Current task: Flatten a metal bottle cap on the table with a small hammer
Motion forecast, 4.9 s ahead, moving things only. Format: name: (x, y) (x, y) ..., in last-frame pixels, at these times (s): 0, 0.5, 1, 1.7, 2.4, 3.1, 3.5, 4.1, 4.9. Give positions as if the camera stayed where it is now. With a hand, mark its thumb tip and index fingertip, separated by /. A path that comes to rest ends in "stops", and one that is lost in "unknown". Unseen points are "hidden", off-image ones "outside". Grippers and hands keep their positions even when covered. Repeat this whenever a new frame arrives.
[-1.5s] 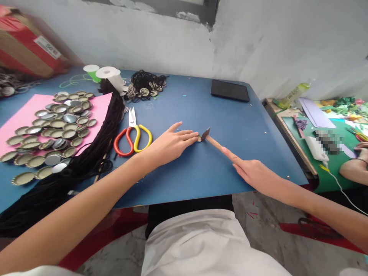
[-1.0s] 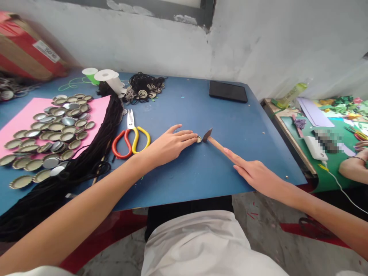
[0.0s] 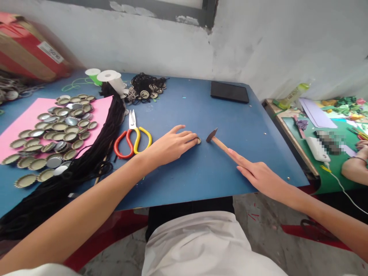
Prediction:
small hammer with wooden handle: (225, 149) (222, 150) (227, 136) (223, 150) (233, 129) (242, 131) (228, 143) (216, 148) (232, 133)
left hand: (185, 142)/(198, 143) (181, 145)/(197, 143) (182, 145)/(198, 142) (184, 144)/(197, 142) (183, 144)/(197, 142) (193, 146)/(197, 146) (194, 138)/(198, 136) (188, 145)/(197, 142) (187, 145)/(197, 143)
right hand: (238, 165)/(227, 149) (237, 166)/(225, 149) (237, 160)/(225, 141) (238, 167)/(225, 150) (243, 155)/(234, 133) (250, 150)/(245, 131) (241, 161)/(232, 144) (233, 164)/(220, 146) (237, 157)/(230, 137)

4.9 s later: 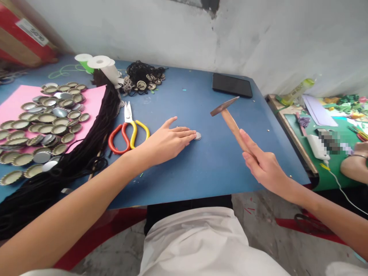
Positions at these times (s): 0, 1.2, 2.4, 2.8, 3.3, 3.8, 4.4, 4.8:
small hammer with wooden handle: (235, 130) (226, 136) (230, 139) (227, 139) (231, 134) (225, 142) (221, 144) (233, 128)
right hand: (240, 154)/(233, 133) (235, 156)/(227, 137) (240, 155)/(233, 137) (241, 157)/(232, 138) (240, 158)/(232, 137) (238, 159)/(229, 140) (235, 160)/(225, 143) (242, 155)/(233, 135)

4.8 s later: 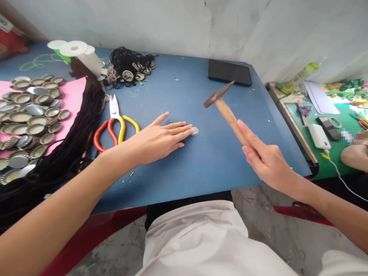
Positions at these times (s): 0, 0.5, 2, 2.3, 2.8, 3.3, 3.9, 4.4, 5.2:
small hammer with wooden handle: (231, 120) (221, 131) (222, 139) (222, 138) (227, 130) (222, 136) (223, 135) (221, 137) (231, 130)
left hand: (183, 142)/(197, 131) (184, 142)/(197, 131) (176, 134)/(195, 132) (175, 137)/(193, 135) (176, 138)/(199, 130) (175, 139)/(198, 131) (175, 140)/(199, 131) (175, 139)/(197, 131) (180, 137)/(201, 132)
right hand: (242, 148)/(231, 127) (237, 154)/(226, 132) (238, 158)/(225, 138) (238, 158)/(226, 138) (240, 150)/(231, 129) (237, 155)/(225, 136) (239, 152)/(228, 133) (239, 153)/(226, 135) (240, 145)/(236, 128)

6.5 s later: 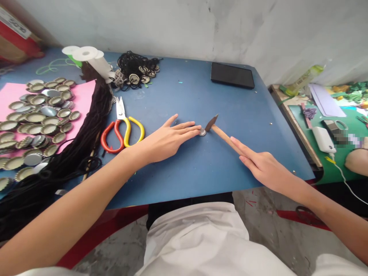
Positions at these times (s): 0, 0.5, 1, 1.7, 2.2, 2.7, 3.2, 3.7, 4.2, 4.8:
small hammer with wooden handle: (226, 138) (235, 128) (226, 138) (238, 123) (233, 128) (228, 138) (230, 137) (230, 138) (235, 129) (240, 121)
right hand: (241, 157)/(231, 138) (248, 151)/(239, 129) (242, 156)/(232, 137) (247, 151)/(237, 131) (247, 151)/(235, 132) (245, 155)/(232, 136) (245, 154)/(236, 136) (244, 155)/(234, 138) (252, 152)/(241, 129) (251, 148)/(240, 127)

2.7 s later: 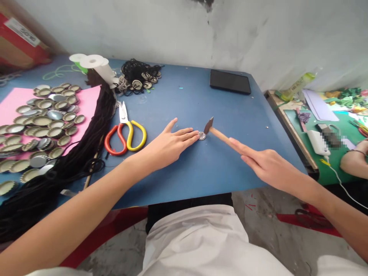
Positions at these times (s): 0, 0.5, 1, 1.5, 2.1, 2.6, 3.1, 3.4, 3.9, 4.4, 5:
small hammer with wooden handle: (225, 140) (228, 139) (227, 140) (232, 131) (236, 123) (228, 137) (240, 118) (231, 128) (228, 139) (238, 120) (225, 137)
right hand: (242, 156)/(230, 138) (242, 155)/(233, 138) (242, 156)/(231, 139) (248, 153)/(238, 131) (248, 149)/(237, 130) (244, 154)/(232, 135) (250, 145)/(241, 124) (247, 149)/(236, 130) (239, 154)/(231, 137) (248, 149)/(239, 129) (241, 153)/(229, 135)

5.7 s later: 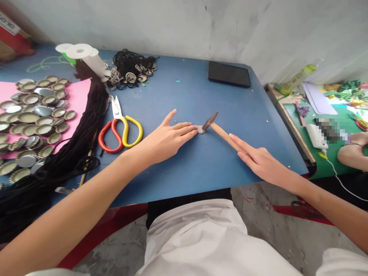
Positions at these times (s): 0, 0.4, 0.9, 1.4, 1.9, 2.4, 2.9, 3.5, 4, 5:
small hammer with wooden handle: (226, 136) (236, 140) (238, 151) (238, 143) (230, 133) (223, 138) (229, 126) (236, 130) (225, 127) (231, 126)
left hand: (181, 137)/(199, 134) (193, 137)/(205, 133) (187, 140)/(201, 137) (190, 142)/(199, 132) (188, 141)/(201, 132) (188, 141)/(200, 132) (188, 141)/(201, 131) (193, 141)/(200, 130) (188, 137)/(200, 128) (186, 137)/(201, 128)
right hand: (238, 152)/(230, 136) (246, 157)/(247, 158) (251, 161)/(239, 157) (253, 157)/(240, 146) (249, 153)/(235, 136) (243, 153)/(228, 138) (243, 149)/(231, 131) (242, 144)/(237, 129) (243, 145)/(231, 127) (244, 145)/(233, 128)

